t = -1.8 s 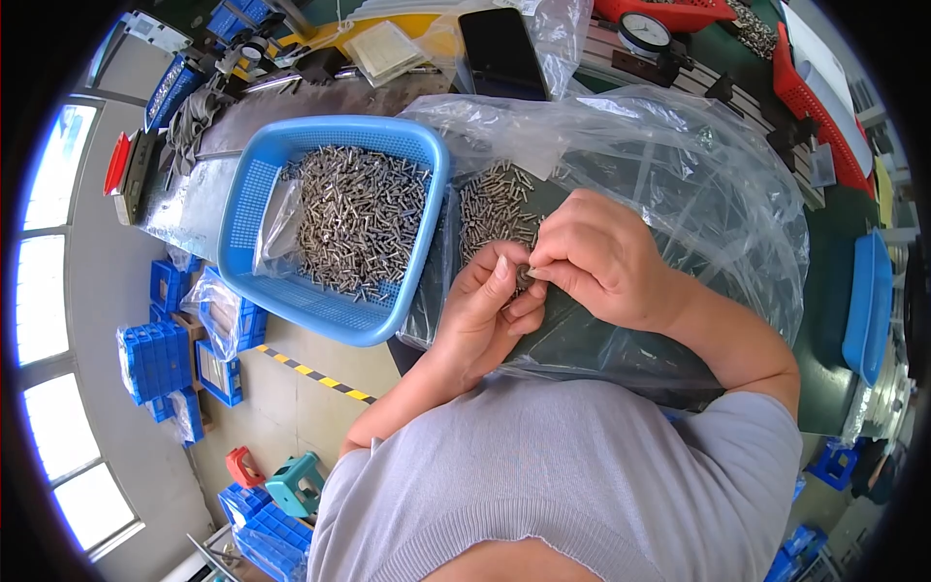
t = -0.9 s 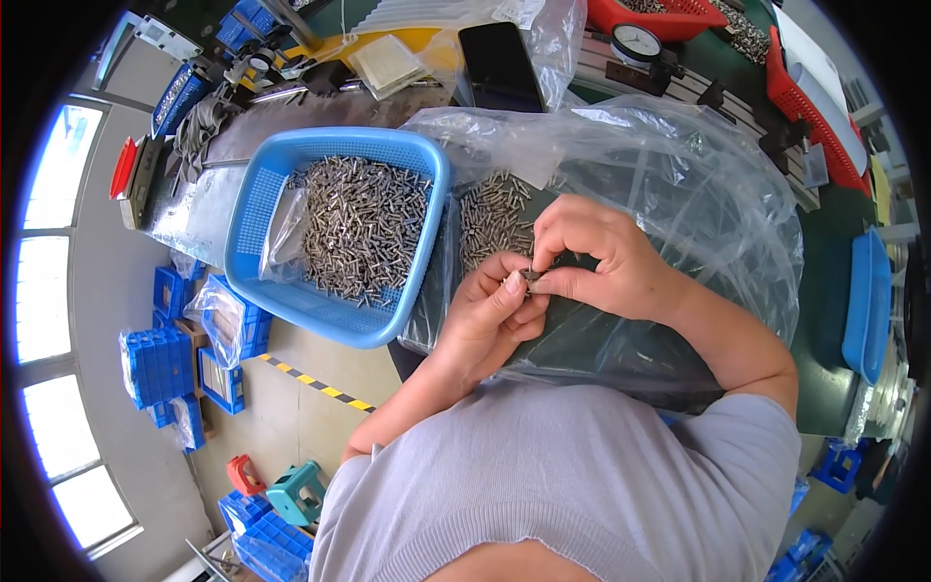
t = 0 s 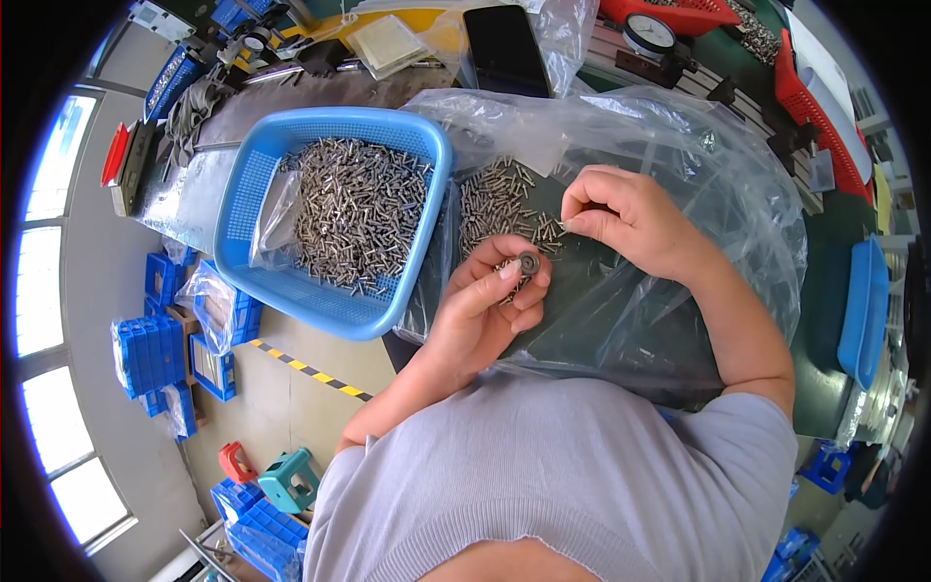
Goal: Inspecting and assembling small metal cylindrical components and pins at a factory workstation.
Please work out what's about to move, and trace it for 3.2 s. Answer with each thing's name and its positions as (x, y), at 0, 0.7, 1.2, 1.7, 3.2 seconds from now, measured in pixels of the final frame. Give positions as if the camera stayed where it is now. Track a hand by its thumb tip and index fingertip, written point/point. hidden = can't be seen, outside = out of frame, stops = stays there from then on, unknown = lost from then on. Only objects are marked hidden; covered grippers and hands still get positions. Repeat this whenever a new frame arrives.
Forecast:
small metal pin: (561, 226) (533, 260) (532, 262) hidden hidden
right hand: (574, 225)/(580, 218) (552, 259)/(551, 253) (542, 260)/(550, 254) (545, 264)/(557, 257) (556, 242)/(566, 240)

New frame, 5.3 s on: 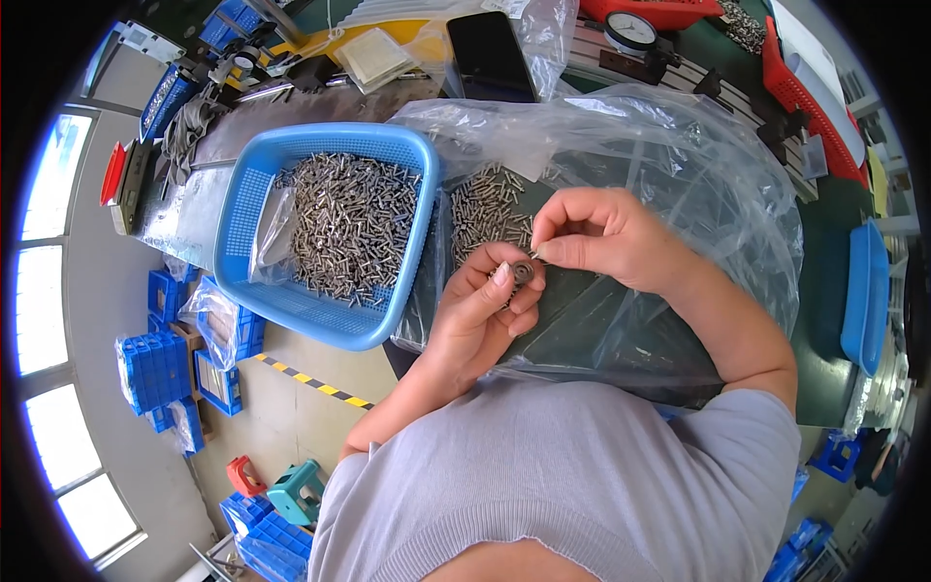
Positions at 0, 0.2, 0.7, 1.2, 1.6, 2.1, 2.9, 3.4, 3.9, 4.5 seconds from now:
small round metal ring gauge: (522, 272) (521, 274) (522, 278) (522, 275) (518, 270) (520, 271) (518, 275) (511, 278) (517, 285) (503, 270)
left hand: (501, 267)/(519, 257) (503, 268)/(521, 261) (503, 268)/(522, 261) (502, 265)/(527, 263) (494, 260)/(521, 260) (498, 261)/(521, 258) (496, 263)/(518, 264) (487, 261)/(510, 261) (494, 264)/(523, 265) (478, 266)/(502, 252)
right hand: (548, 250)/(547, 244) (537, 268)/(536, 265) (539, 274)/(536, 267) (535, 275)/(537, 258) (566, 220)/(561, 207) (562, 235)/(559, 223) (533, 270)/(535, 261) (530, 276)/(521, 264) (534, 284)/(525, 265) (554, 248)/(550, 236)

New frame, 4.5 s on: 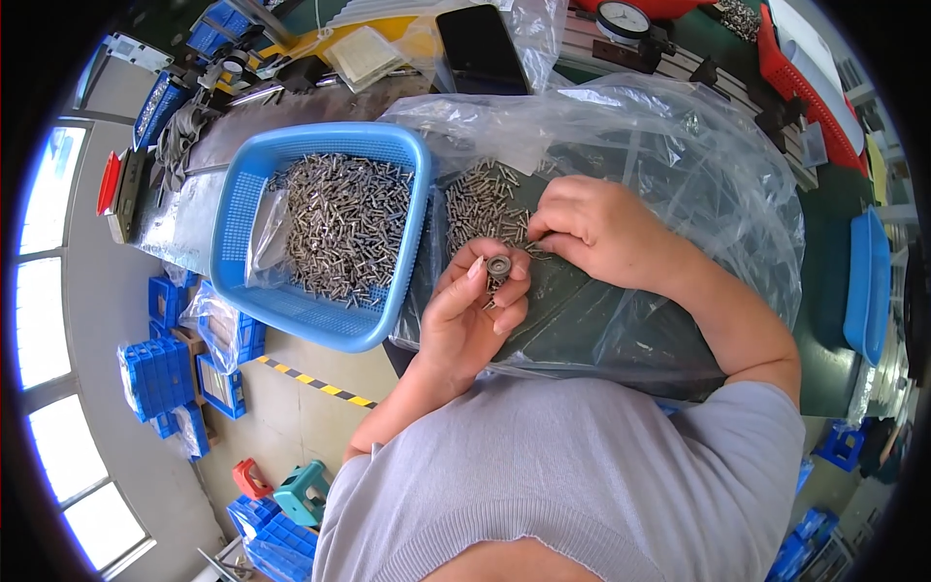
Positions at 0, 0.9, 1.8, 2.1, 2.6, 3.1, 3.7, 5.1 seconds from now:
small metal pin: (531, 244) (517, 262) (514, 268) hidden hidden hidden hidden hidden
left hand: (474, 264)/(497, 249) (494, 262)/(512, 258) (492, 257)/(519, 254) (485, 256)/(513, 248) (472, 255)/(508, 250) (482, 259)/(507, 253) (488, 256)/(510, 256) (474, 258)/(504, 254)
right hand: (551, 243)/(547, 231) (526, 261)/(532, 257) (531, 267)/(537, 256) (555, 237)/(554, 228) (540, 252)/(536, 238) (531, 254)/(529, 247) (526, 276)/(521, 260) (543, 234)/(545, 224)

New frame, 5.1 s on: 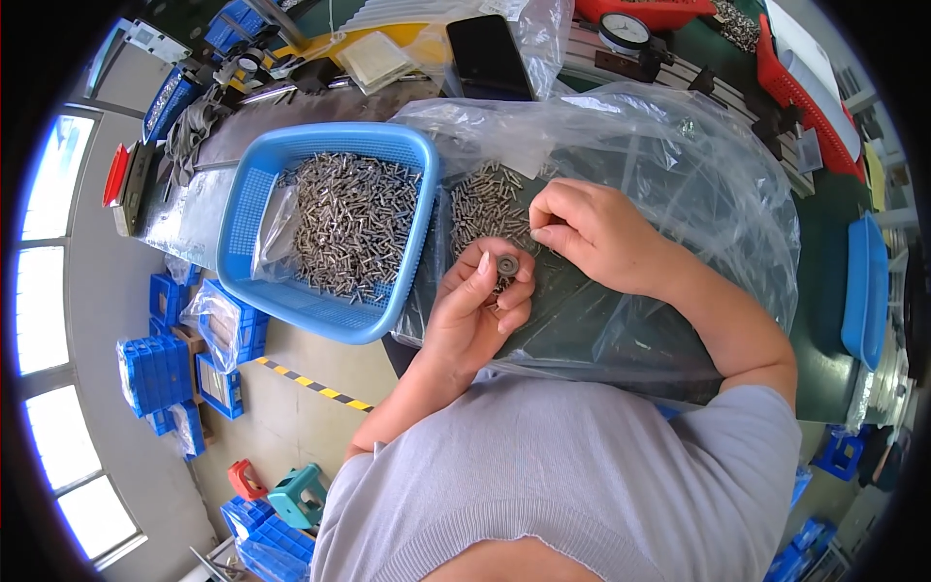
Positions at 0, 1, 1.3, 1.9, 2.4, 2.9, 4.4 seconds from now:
left hand: (478, 255)/(508, 252) (491, 257)/(511, 253) (483, 251)/(504, 248) (468, 251)/(501, 243) (479, 257)/(505, 253) (503, 256)/(521, 254) (497, 254)/(525, 257)
right hand: (545, 235)/(547, 225) (529, 254)/(530, 242) (527, 250)/(528, 243) (558, 271)/(557, 259) (555, 275)/(560, 271) (548, 267)/(554, 261) (533, 263)/(536, 245)

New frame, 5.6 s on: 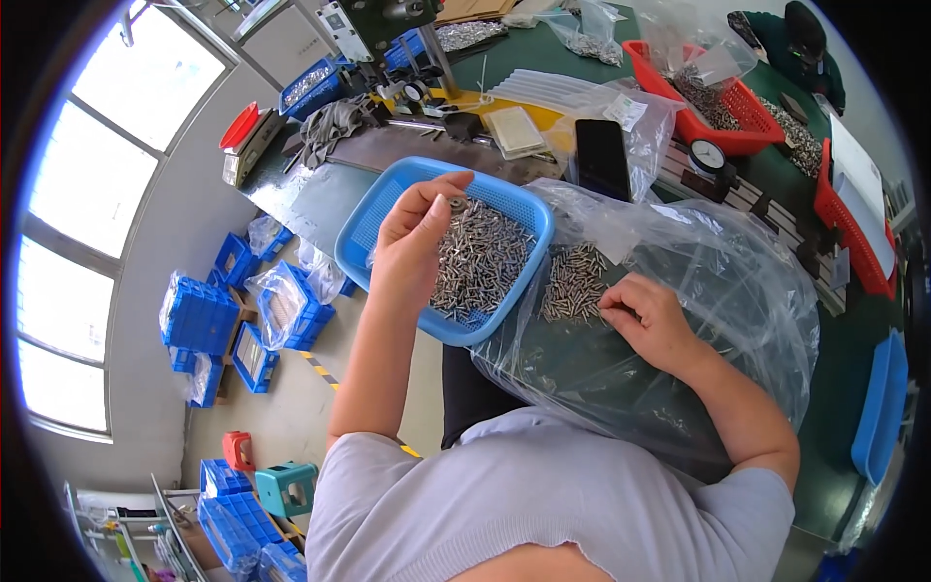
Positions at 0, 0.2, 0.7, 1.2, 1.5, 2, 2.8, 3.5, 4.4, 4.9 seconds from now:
small round metal ring gauge: hidden hidden (564, 316) (600, 348) (605, 353) (611, 370) (614, 374) (612, 377) (553, 405) (556, 403)
loose pile of metal pins: (573, 284) (573, 284) (573, 284) (573, 284) (573, 284) (573, 284) (585, 285) (588, 298) (573, 300) (560, 295)
left hand: (434, 197)/(454, 193) (437, 198)/(448, 199) (550, 319)/(560, 301) (598, 349)/(598, 339) (600, 356)/(603, 344) (614, 379)/(617, 365) (615, 390)/(619, 371) (610, 388)/(613, 372) (544, 425)/(552, 397) (552, 420)/(558, 398)
right hand: (610, 313)/(611, 305) (614, 312)/(614, 305) (605, 314)/(599, 297) (626, 290)/(617, 264) (635, 270)/(627, 242) (651, 247)/(641, 230) (611, 250)/(607, 235) (644, 265)/(639, 253) (608, 306)/(599, 285) (578, 323)/(570, 305)

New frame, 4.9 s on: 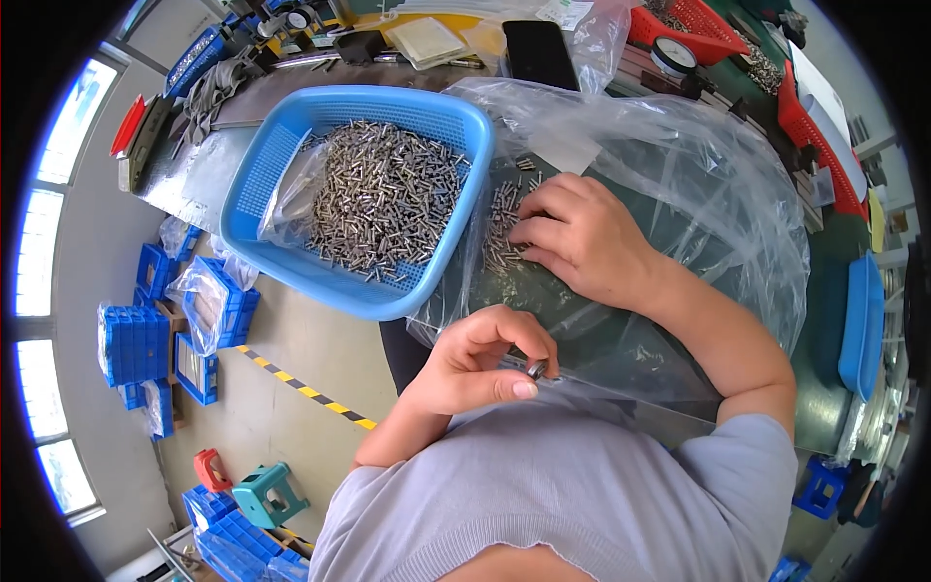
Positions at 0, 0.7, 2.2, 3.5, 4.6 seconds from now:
small round metal ring gauge: (535, 370) (534, 362) (579, 310) (539, 290) (542, 285)
loose pile of metal pins: (508, 227) (503, 230) (550, 236) stops
small metal pin: hidden hidden hidden (574, 186) (545, 278)
left hand: (534, 393)/(536, 362) (531, 385)/(534, 352) (577, 318)/(573, 296) (522, 291)/(538, 281) (523, 278)/(539, 271)
right hand: (538, 258)/(525, 237) (527, 271)/(499, 249) (599, 194)/(592, 183) (593, 192)/(588, 176) (562, 281)/(565, 267)

